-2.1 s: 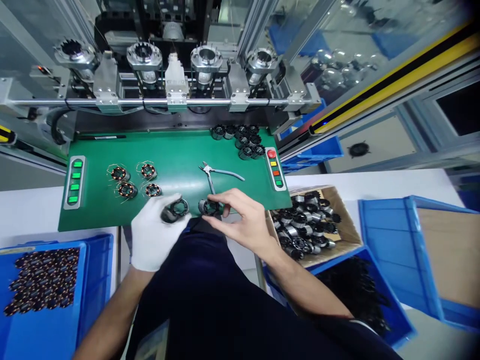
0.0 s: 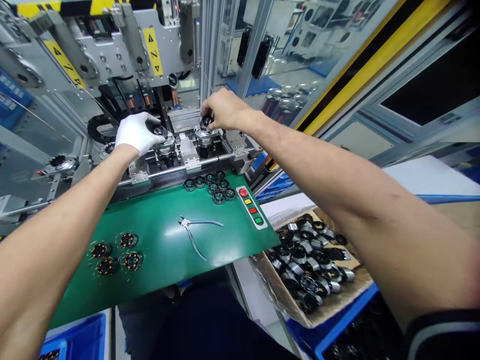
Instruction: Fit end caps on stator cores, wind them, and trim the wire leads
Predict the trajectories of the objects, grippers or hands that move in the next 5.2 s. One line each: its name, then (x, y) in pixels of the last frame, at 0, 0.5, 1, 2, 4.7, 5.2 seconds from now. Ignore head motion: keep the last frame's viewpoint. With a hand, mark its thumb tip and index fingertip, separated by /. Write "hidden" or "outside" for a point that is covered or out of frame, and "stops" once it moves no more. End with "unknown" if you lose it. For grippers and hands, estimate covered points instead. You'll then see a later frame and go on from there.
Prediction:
black-capped stator core: (155, 128) (160, 126) (160, 126) (62, 169) hidden hidden
black-capped stator core: (207, 120) (208, 119) (207, 121) (197, 138) hidden hidden
copper-wound stator: (107, 266) (107, 266) (107, 266) (107, 266) (174, 334) (179, 331)
left hand: (163, 135)/(154, 124) (165, 139)/(157, 126) (164, 140)/(160, 123) (68, 168)/(65, 156) (181, 328)/(170, 308) unknown
right hand: (203, 131)/(203, 119) (201, 136)/(205, 121) (202, 135)/(205, 120) (194, 141)/(187, 123) (185, 341)/(183, 295) (182, 330)/(180, 307)

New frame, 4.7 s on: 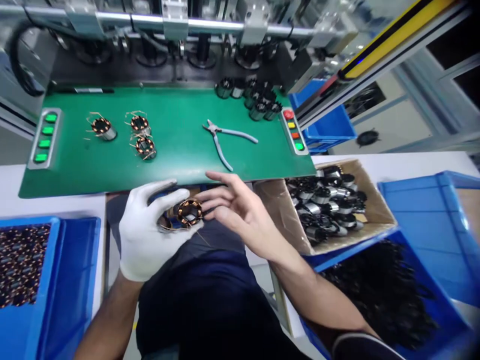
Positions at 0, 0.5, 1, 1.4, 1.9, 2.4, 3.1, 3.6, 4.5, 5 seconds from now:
copper-wound stator: (188, 213) (202, 203) (198, 212) (200, 227) (191, 232) (200, 228) (182, 241) (176, 225) (179, 231) (193, 237)
right hand: (211, 210)/(208, 175) (206, 201)/(199, 189) (201, 218)/(196, 201) (202, 231)/(192, 211) (197, 236)/(189, 199) (204, 229)/(195, 192) (196, 215)/(202, 217) (189, 226)/(193, 226) (189, 225)/(193, 224) (210, 232)/(207, 237)

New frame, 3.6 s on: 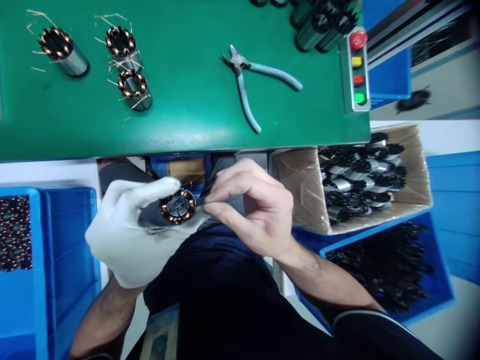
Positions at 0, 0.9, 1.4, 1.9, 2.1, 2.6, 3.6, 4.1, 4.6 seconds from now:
copper-wound stator: (177, 206) (181, 213) (198, 219) (197, 220) (196, 221) (204, 224) (51, 101) stops
copper-wound stator: (134, 89) (134, 89) (134, 89) (134, 89) (134, 89) (134, 89) (126, 87) (158, 132) (198, 186)
left hand: (192, 208)/(174, 182) (201, 199)/(197, 192) (213, 221)/(215, 206) (212, 228)/(214, 217) (206, 221)/(209, 202) (209, 227)/(214, 207) (84, 132)/outside unknown
right hand: (197, 211)/(204, 212) (197, 209)/(202, 207) (225, 217)/(221, 223) (227, 234)/(242, 238) (234, 228)/(263, 227) (234, 235)/(255, 232) (146, 107)/(122, 83) (157, 229)/(162, 158) (193, 201)/(190, 160)

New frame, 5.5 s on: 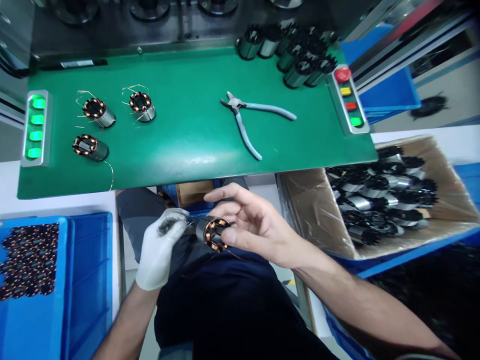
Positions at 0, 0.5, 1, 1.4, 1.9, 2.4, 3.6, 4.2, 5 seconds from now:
copper-wound stator: (214, 233) (198, 242) (195, 246) (197, 240) (200, 245) (180, 238) (188, 250) (205, 257) (199, 256)
left hand: (185, 219)/(183, 226) (195, 241)/(186, 243) (189, 238)/(183, 242) (208, 268)/(171, 211) (208, 244)/(185, 201) (197, 241)/(175, 215) (195, 235)/(195, 222) (211, 250)/(209, 239) (211, 259)/(210, 239)
right hand: (215, 243)/(204, 200) (199, 256)/(190, 213) (198, 258)/(188, 215) (197, 255)/(195, 206) (196, 248)/(190, 214) (201, 239)/(207, 223) (190, 238)/(198, 234) (213, 247)/(220, 253) (228, 275)/(255, 275)

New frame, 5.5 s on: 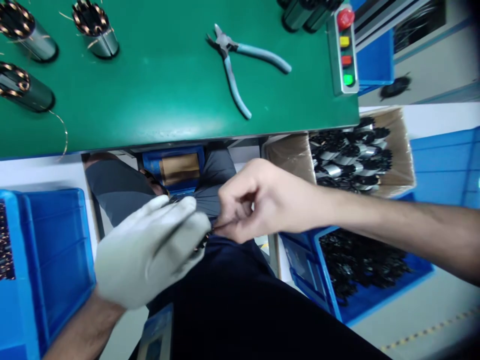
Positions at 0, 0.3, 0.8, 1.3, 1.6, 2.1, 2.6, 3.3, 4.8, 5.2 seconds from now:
copper-wound stator: (199, 241) (179, 227) (130, 217) (83, 118) (77, 99) stops
copper-wound stator: (96, 29) (96, 29) (96, 29) (82, 33) (142, 82) (170, 192) (168, 174) (171, 182) (163, 207) (160, 210)
left hand: (197, 230)/(206, 217) (187, 221)/(191, 206) (146, 210)/(130, 201) (86, 117)/(79, 118) (137, 143)/(63, 96) (178, 192)/(152, 168) unknown
right hand: (204, 243)/(234, 238) (222, 232)/(244, 209) (206, 188)/(220, 195) (94, 47)/(87, 35) (129, 100)/(151, 98) (179, 199)/(167, 153) (165, 192)/(170, 159) (174, 204)/(170, 165) (168, 224)/(158, 164) (192, 156)/(198, 161)

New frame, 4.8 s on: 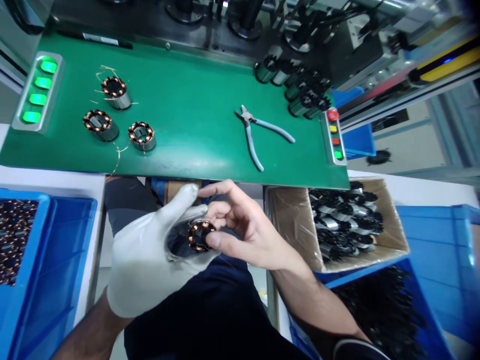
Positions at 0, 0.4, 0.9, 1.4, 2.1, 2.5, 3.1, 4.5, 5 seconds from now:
copper-wound stator: (199, 235) (191, 238) (191, 226) (192, 228) (207, 226) (202, 249) (194, 246) (163, 165) (165, 131)
left hand: (216, 234)/(200, 181) (210, 230)/(199, 212) (210, 221)/(196, 202) (206, 215)/(196, 213) (198, 215)/(198, 217) (215, 249)/(226, 233) (207, 242)/(211, 225) (184, 180)/(181, 174) unknown
right hand: (199, 250)/(196, 197) (231, 199)/(231, 201) (212, 225)/(216, 226) (191, 235)/(201, 209) (223, 228)/(229, 234) (233, 263)/(232, 262) (226, 247)/(258, 253) unknown

